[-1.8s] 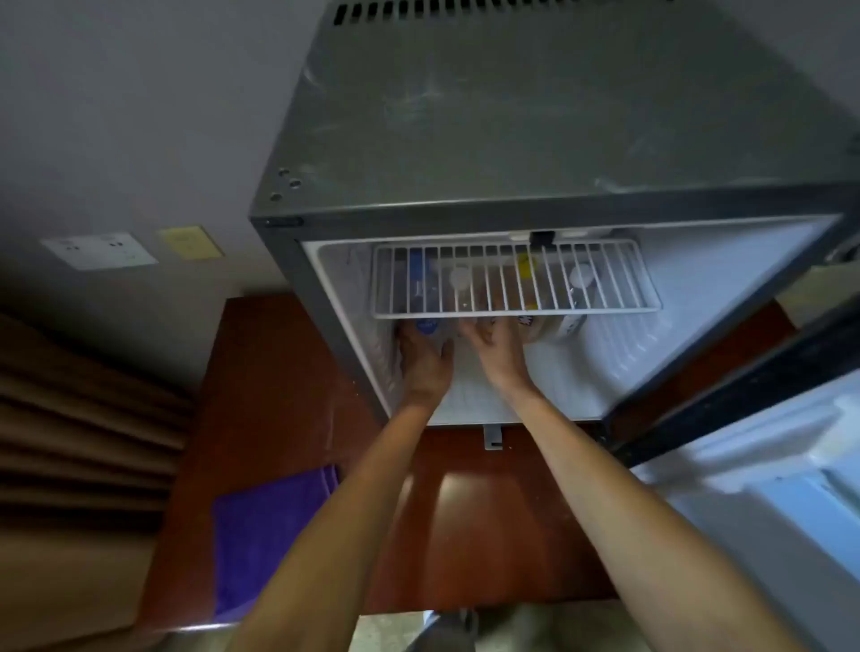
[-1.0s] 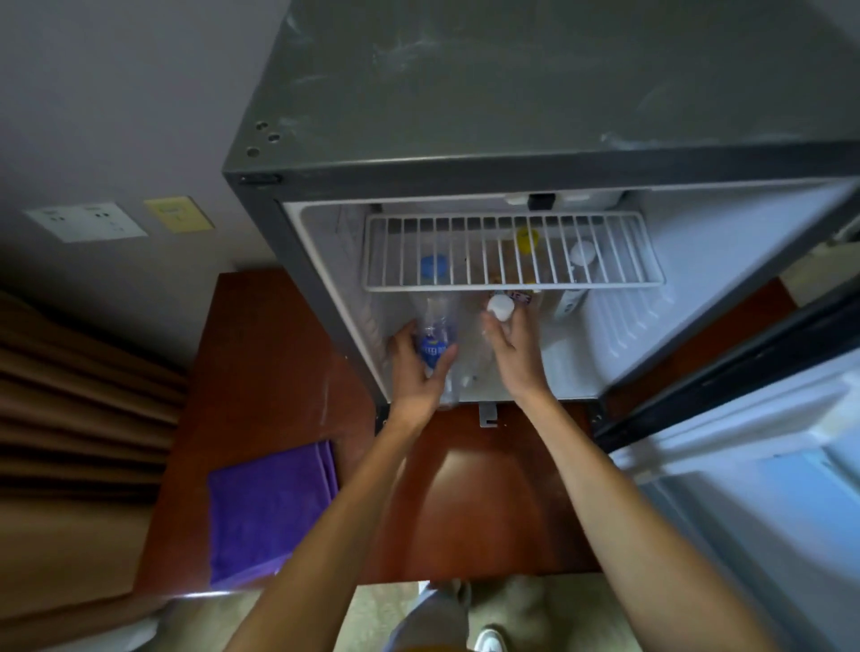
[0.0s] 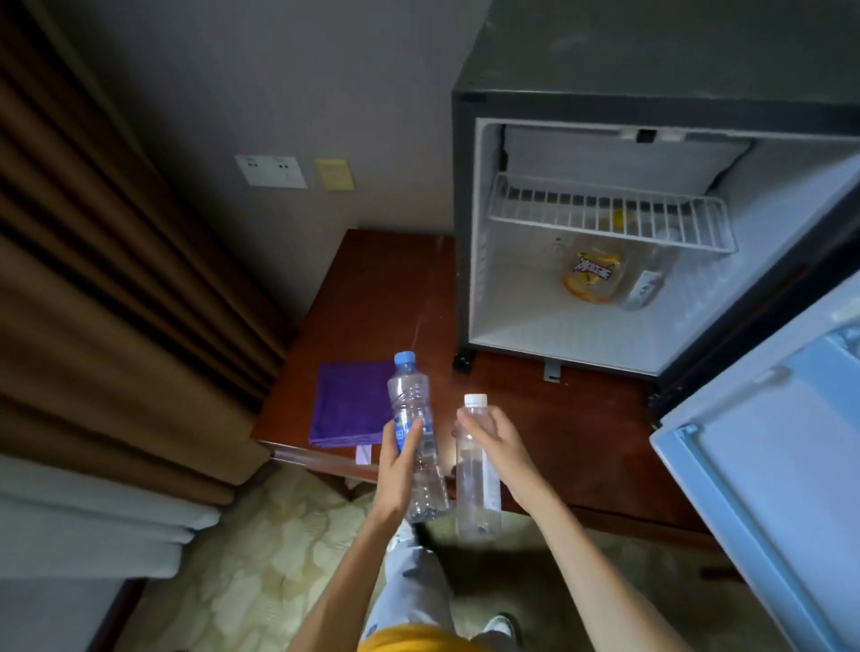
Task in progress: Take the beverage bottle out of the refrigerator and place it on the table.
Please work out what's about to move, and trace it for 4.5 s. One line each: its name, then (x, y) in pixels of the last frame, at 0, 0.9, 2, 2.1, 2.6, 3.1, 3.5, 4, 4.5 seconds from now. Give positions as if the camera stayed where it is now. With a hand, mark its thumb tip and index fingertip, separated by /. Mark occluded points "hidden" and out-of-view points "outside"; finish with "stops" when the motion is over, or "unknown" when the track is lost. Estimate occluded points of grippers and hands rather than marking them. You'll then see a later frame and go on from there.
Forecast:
clear bottle with blue cap: (415, 437) (332, 261) (344, 252) stops
clear bottle with white cap: (477, 470) (390, 266) (408, 269) stops
large bottle with yellow cap and label: (598, 265) (598, 265) (598, 265) (598, 265) (589, 264) (561, 271) (546, 290) (455, 371) (323, 305)
clear bottle with white cap: (648, 276) (648, 276) (648, 276) (648, 276) (642, 265) (605, 267) (607, 271) (527, 376) (411, 315)
left hand: (421, 429)/(422, 422) (346, 286)/(334, 257) (510, 369)/(501, 351) (549, 342)/(538, 312) (588, 281)/(587, 255) (565, 281)/(550, 268) (548, 298)/(527, 279) (458, 356)/(447, 342) (323, 318)/(307, 298)
right hand: (457, 413)/(464, 414) (391, 258)/(402, 249) (578, 374)/(595, 390) (615, 350)/(635, 360) (624, 258)/(648, 266) (589, 259)/(605, 261) (583, 269)/(603, 265) (514, 363)/(527, 351) (388, 320)/(415, 297)

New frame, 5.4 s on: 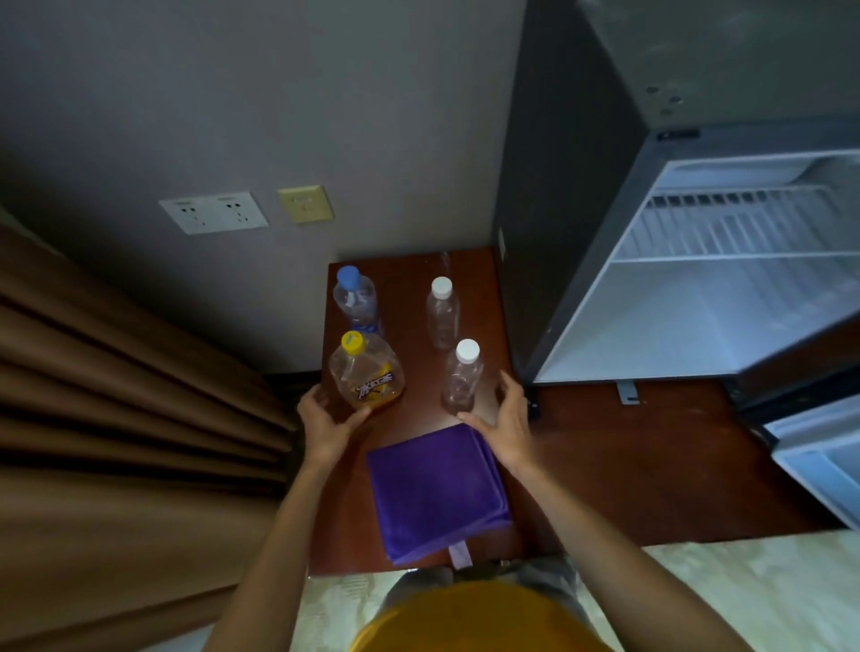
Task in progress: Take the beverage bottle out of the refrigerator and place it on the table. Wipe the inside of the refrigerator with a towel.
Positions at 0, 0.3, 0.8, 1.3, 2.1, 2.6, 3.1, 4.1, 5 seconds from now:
purple towel: (438, 491) (432, 489) (510, 484) (659, 360) (617, 333) (600, 332) (582, 315) (642, 317) (754, 273)
left hand: (368, 415)/(322, 394) (401, 475)/(378, 456) (473, 459)/(462, 449) (599, 348)/(614, 332) (676, 201)/(745, 143) (735, 131)/(751, 69) (749, 134)/(765, 65) (769, 132)/(773, 59) (774, 129)/(773, 59)
right hand: (458, 417)/(500, 376) (443, 463)/(484, 423) (518, 467)/(536, 463) (656, 341)/(670, 336) (537, 336)/(560, 310) (533, 329)/(546, 307) (569, 279)/(539, 302) (584, 293)/(540, 293) (660, 287)/(637, 282)

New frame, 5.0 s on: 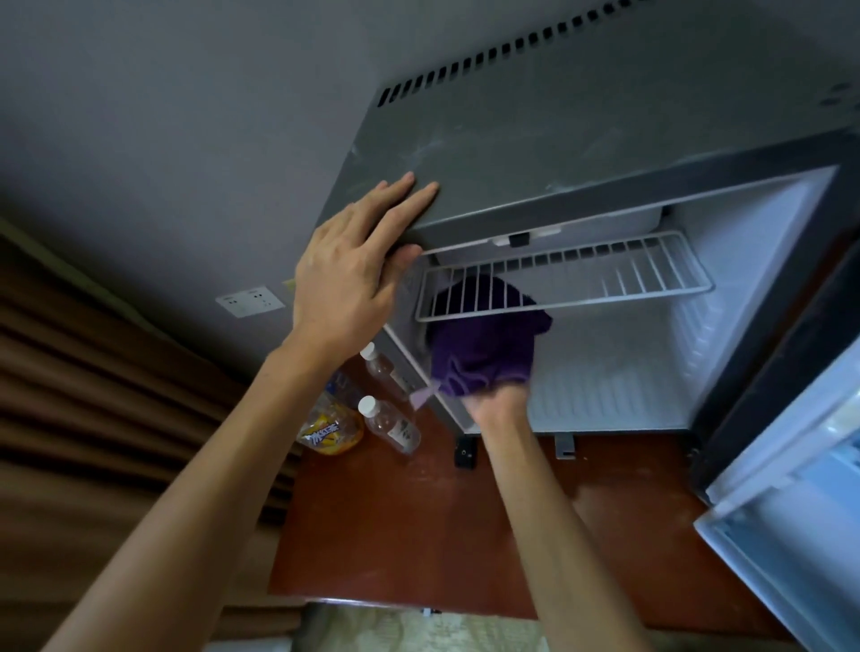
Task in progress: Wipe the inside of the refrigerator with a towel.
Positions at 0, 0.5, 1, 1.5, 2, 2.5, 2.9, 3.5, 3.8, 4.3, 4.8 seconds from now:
purple towel: (484, 336) (541, 303) (610, 359) (539, 355) (591, 361) (608, 393) (601, 400) (588, 365) (595, 369) (661, 332) (660, 294)
left hand: (412, 233)/(418, 181) (412, 232)/(417, 179) (412, 234)/(418, 179) (412, 231)/(416, 180) (418, 233)/(424, 184) (416, 231)/(422, 183) (413, 231)/(419, 184) (581, 388)/(575, 370) (665, 398)/(619, 357) (644, 293)/(675, 309) (670, 254)/(715, 272)
right hand: (513, 343)/(475, 341) (580, 305)/(552, 283) (597, 338)/(614, 341) (503, 375)/(507, 345) (547, 372)/(564, 347) (571, 408)/(579, 373) (562, 411)/(575, 382) (597, 476)/(611, 432) (621, 560)/(654, 527) (625, 568)/(659, 520) (629, 568)/(654, 511)

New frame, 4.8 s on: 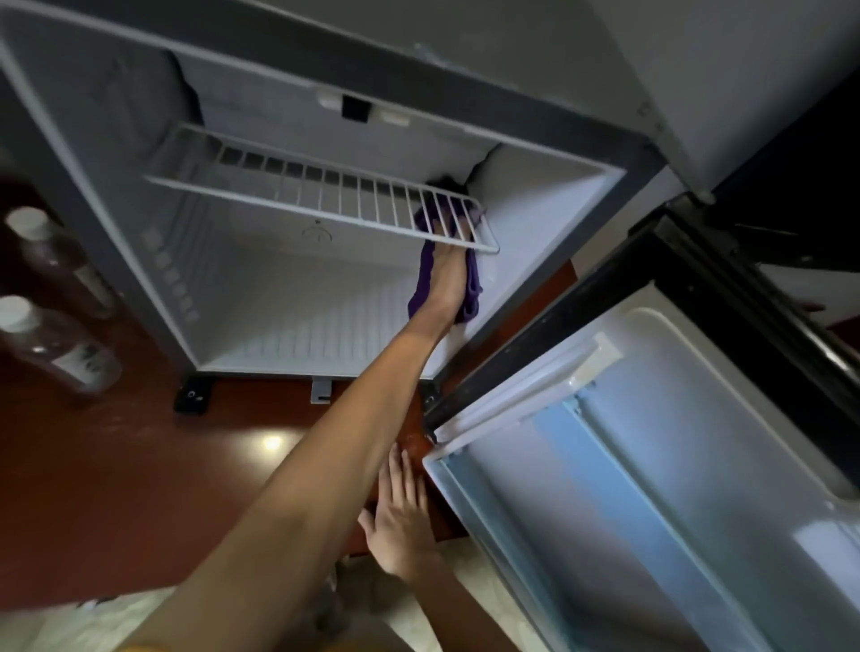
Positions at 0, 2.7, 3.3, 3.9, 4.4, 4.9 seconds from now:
purple towel: (446, 255) hidden (334, 300) (336, 293) (112, 240) (137, 154)

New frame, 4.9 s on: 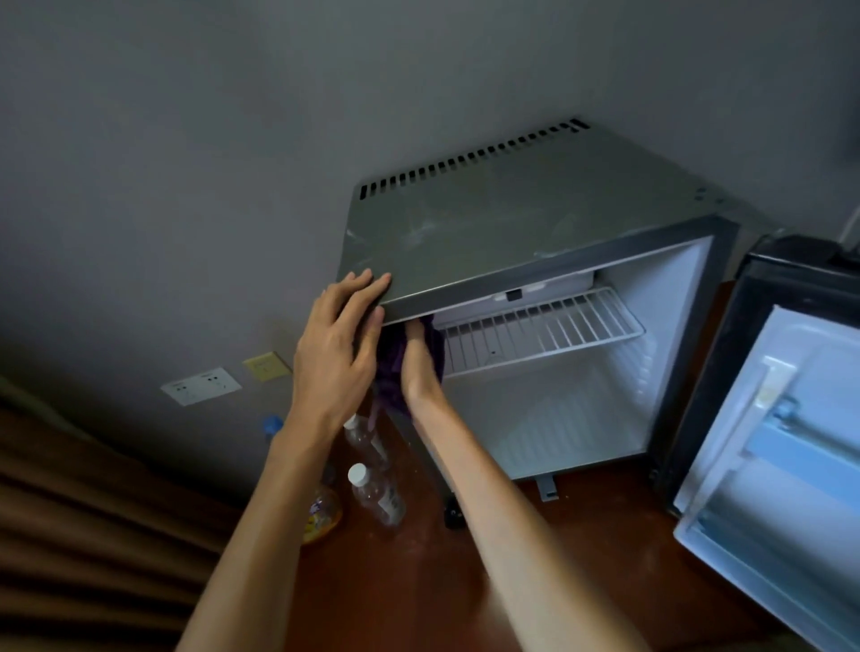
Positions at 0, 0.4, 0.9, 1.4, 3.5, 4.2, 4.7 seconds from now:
purple towel: (406, 360) (435, 325) (452, 321) (571, 292) (457, 351) (448, 429) (527, 503)
left hand: (372, 307)/(380, 273) (371, 308)/(380, 274) (388, 300)/(379, 278) (386, 305)/(377, 278) (383, 305)/(379, 280) (386, 305)/(378, 276) (538, 534)/(501, 470)
right hand: (407, 317)/(389, 307) (468, 274)/(443, 260) (488, 286)/(454, 268) (608, 264)/(570, 247) (390, 338)/(396, 317) (459, 446)/(442, 433) (546, 464)/(525, 475)

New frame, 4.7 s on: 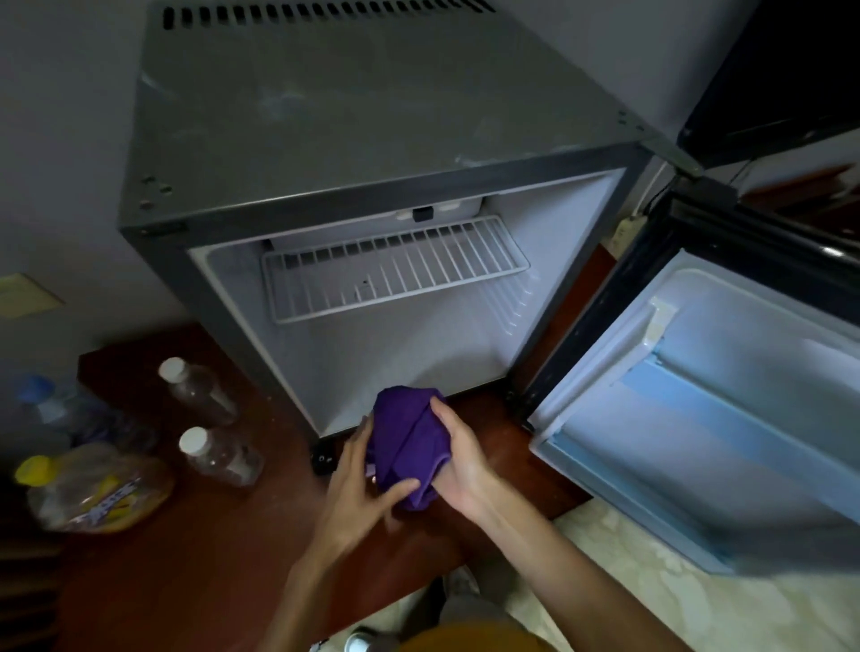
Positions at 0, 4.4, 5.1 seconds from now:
purple towel: (408, 444) (501, 304) (353, 457)
left hand: (422, 474)/(379, 412) (460, 271)/(478, 270) (415, 447)/(394, 412)
right hand: (428, 403)/(405, 415) (389, 540)/(397, 482) (462, 506)/(463, 453)

